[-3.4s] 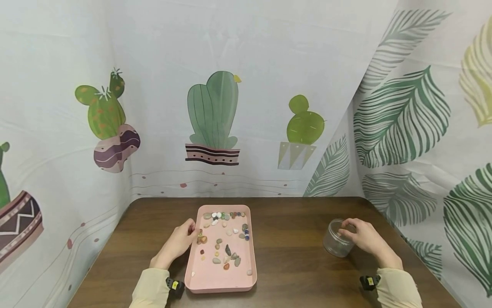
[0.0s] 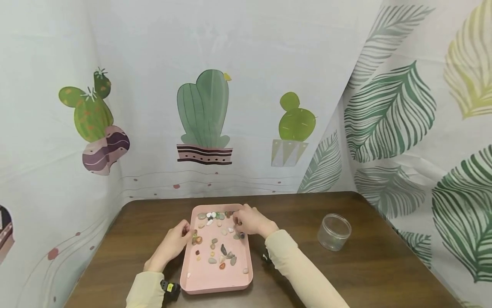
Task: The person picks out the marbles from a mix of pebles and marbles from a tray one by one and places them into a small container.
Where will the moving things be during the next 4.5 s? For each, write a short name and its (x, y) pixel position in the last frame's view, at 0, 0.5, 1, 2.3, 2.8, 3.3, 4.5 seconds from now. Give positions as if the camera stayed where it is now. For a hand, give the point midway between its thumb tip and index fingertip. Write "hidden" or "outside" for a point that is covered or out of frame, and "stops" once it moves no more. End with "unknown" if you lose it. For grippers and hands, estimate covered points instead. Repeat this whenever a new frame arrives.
pale green glass marble: hidden (242, 221) (268, 223) (333, 221) hidden hidden hidden
right hand: (238, 229) (244, 226) (269, 225) (337, 223) (336, 227) (336, 222) (261, 206)

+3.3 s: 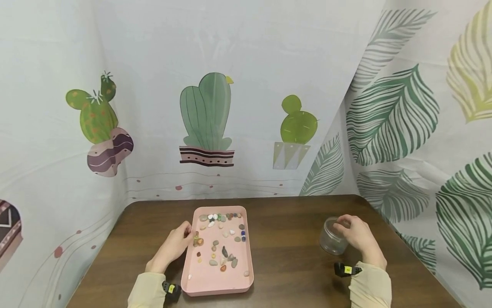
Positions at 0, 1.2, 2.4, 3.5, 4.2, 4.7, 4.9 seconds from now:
green glass marble: (197, 233) (197, 233) (196, 232) (209, 223) (247, 222) (290, 214) (306, 210)
right hand: (338, 224) (262, 207) (203, 235) (210, 226) (248, 226) (291, 216) (308, 212)

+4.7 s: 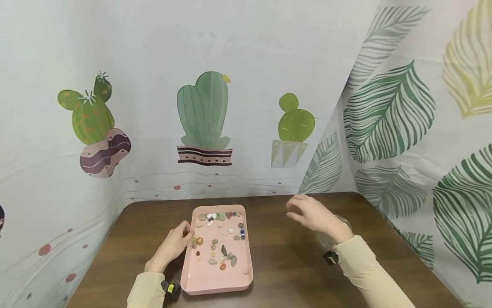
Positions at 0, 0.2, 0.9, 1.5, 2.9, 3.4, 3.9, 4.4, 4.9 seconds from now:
green glass marble: (288, 212) (305, 208) (338, 219) hidden hidden hidden hidden hidden hidden
right hand: (289, 213) (307, 210) (340, 221) (340, 227) (281, 205) (242, 214) (217, 226) (203, 234) (199, 238)

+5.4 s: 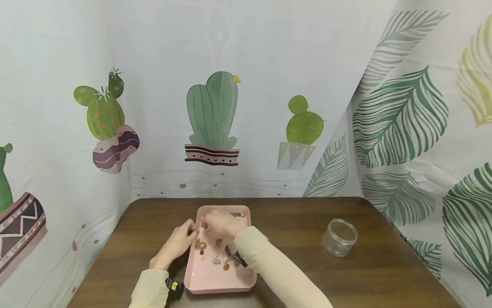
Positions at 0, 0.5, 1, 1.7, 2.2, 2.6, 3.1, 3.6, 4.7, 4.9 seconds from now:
yellow-green glass marble: (205, 228) (225, 223) (252, 221) (303, 212) (333, 216) (341, 221) (340, 228) hidden hidden hidden
right hand: (210, 234) (226, 226) (254, 223) (304, 214) (334, 219) (343, 224) (343, 230) (343, 229) (296, 205) (277, 206)

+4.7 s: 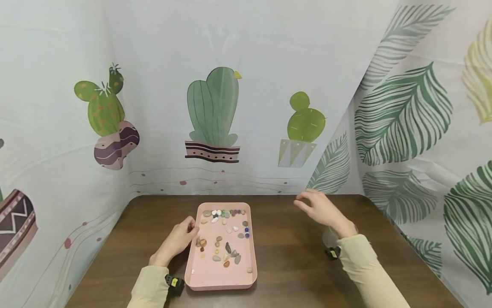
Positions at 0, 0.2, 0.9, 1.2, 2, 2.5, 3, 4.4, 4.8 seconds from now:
blue glass marble: (239, 211) (239, 211) (239, 211) (239, 211) (240, 212) (243, 211) (257, 209) (339, 222) (341, 227)
right hand: (297, 203) (277, 204) (246, 210) (242, 212) (240, 217) (243, 214) (258, 211) (341, 222) (343, 227)

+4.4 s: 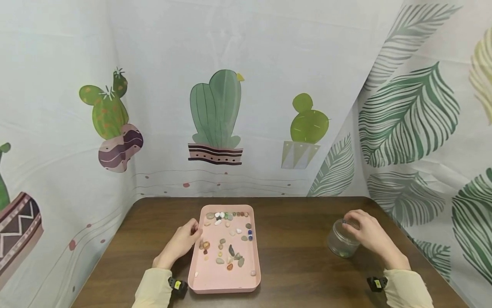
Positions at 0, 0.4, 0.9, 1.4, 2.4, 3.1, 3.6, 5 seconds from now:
red-brown glass marble: (239, 214) (239, 214) (239, 214) (239, 214) (239, 214) (239, 214) (241, 214) (255, 215)
right hand: (346, 225) (348, 230) (348, 231) (349, 223) (260, 209) (244, 216) (242, 219) (257, 217)

